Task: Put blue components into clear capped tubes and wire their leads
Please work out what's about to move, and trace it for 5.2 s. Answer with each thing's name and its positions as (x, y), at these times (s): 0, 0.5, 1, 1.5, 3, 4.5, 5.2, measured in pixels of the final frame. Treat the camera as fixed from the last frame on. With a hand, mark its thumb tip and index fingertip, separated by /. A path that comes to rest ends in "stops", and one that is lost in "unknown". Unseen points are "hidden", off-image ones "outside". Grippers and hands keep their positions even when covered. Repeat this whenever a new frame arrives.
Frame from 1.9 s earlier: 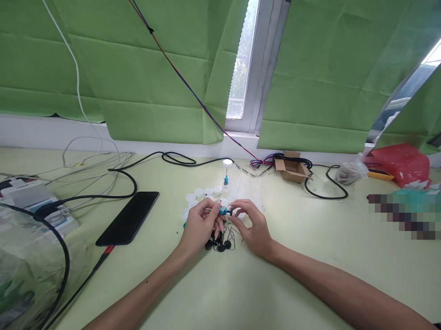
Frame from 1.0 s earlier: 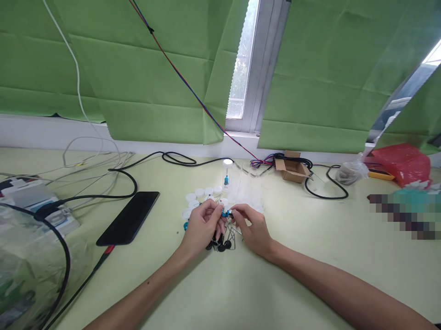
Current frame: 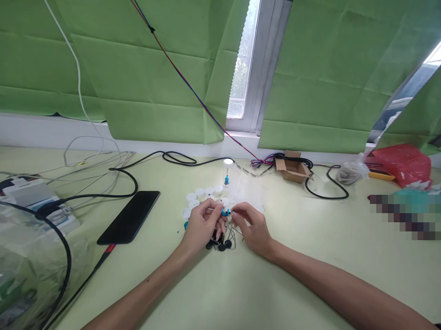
right hand: (234, 214)/(232, 214) (235, 212)/(234, 212) (232, 212)/(234, 222) (235, 208)/(237, 226) (233, 216)/(232, 208) (231, 217)/(231, 211) (234, 210)/(236, 225)

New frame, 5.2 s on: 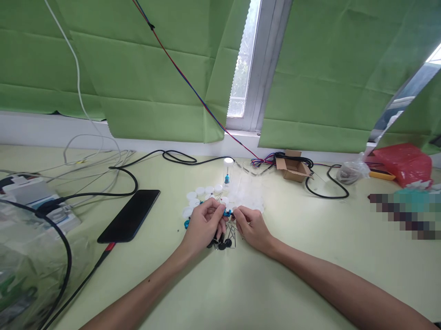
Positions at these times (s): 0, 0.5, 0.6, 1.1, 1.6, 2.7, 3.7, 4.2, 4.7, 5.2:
right hand: (235, 209)/(236, 224) (232, 216)/(231, 210) (232, 215)/(230, 211) (233, 211)/(231, 219) (232, 215)/(232, 206) (235, 211)/(232, 215) (232, 214)/(232, 219) (232, 215)/(232, 209) (232, 214)/(232, 212) (235, 209)/(232, 218)

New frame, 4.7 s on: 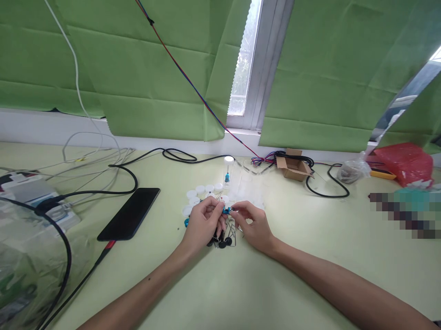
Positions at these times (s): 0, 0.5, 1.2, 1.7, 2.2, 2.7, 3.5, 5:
right hand: (232, 213)/(232, 211) (235, 207)/(232, 216) (232, 214)/(230, 210) (233, 210)/(230, 213) (236, 207)/(232, 217) (230, 215)/(231, 209) (235, 208)/(239, 227) (232, 214)/(231, 206)

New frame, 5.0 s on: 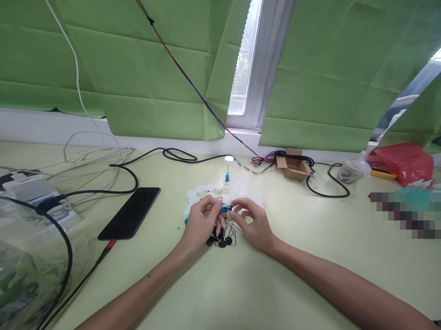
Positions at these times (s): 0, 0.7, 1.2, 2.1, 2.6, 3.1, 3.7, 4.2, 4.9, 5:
right hand: (232, 214)/(231, 205) (232, 213)/(230, 209) (234, 210)/(232, 212) (232, 214)/(230, 212) (235, 208)/(239, 227) (231, 215)/(232, 210) (233, 212)/(231, 217) (235, 210)/(233, 206) (233, 213)/(231, 210) (233, 213)/(231, 211)

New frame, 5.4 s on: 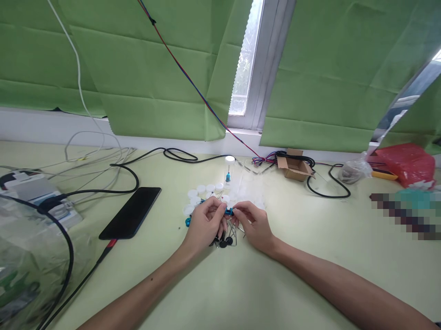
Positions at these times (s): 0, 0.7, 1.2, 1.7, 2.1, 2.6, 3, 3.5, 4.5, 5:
blue component with black cap and thin metal lead: (229, 212) (228, 210) (227, 212) (229, 211) (226, 207) (227, 211) (227, 216) (229, 218) stops
left hand: (229, 204)/(226, 214) (228, 202)/(225, 212) (228, 203)/(225, 214) (229, 203)/(228, 211) (228, 205)/(231, 203) (229, 211)/(238, 214) (235, 217)/(243, 224) (236, 219)/(247, 224) (226, 193)/(225, 184) (233, 193)/(231, 183)
right hand: (235, 211)/(234, 212) (231, 214)/(229, 212) (232, 215)/(231, 218) (231, 216)/(232, 219) (238, 207)/(234, 211) (246, 205)/(240, 201) (250, 204)/(240, 205) (250, 203)/(246, 212) (242, 214)/(240, 220) (241, 211)/(239, 217)

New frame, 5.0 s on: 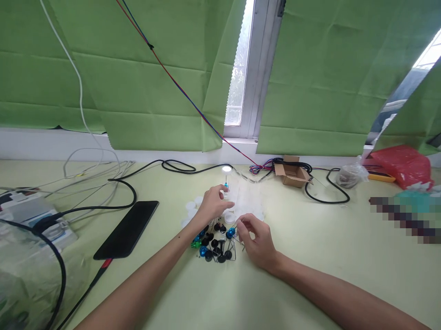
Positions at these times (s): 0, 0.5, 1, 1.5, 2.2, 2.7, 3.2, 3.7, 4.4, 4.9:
blue component with black cap and thin metal lead: (230, 233) (230, 233) (230, 234) (230, 233) (230, 225) (229, 222) (228, 220) (228, 218) (224, 216) (222, 216)
left hand: (232, 203)/(230, 193) (234, 199)/(230, 194) (229, 194)/(224, 190) (213, 208)/(210, 201) (208, 212)/(213, 204) (207, 213)/(215, 205) (210, 214)/(218, 209) stops
right hand: (240, 223)/(238, 230) (239, 223)/(237, 229) (238, 223)/(237, 229) (239, 222)/(238, 229) (246, 229)/(241, 228) (245, 238)/(238, 232) (243, 227)/(238, 230) (247, 219)/(243, 225) (245, 214)/(246, 222) (241, 216)/(244, 226)

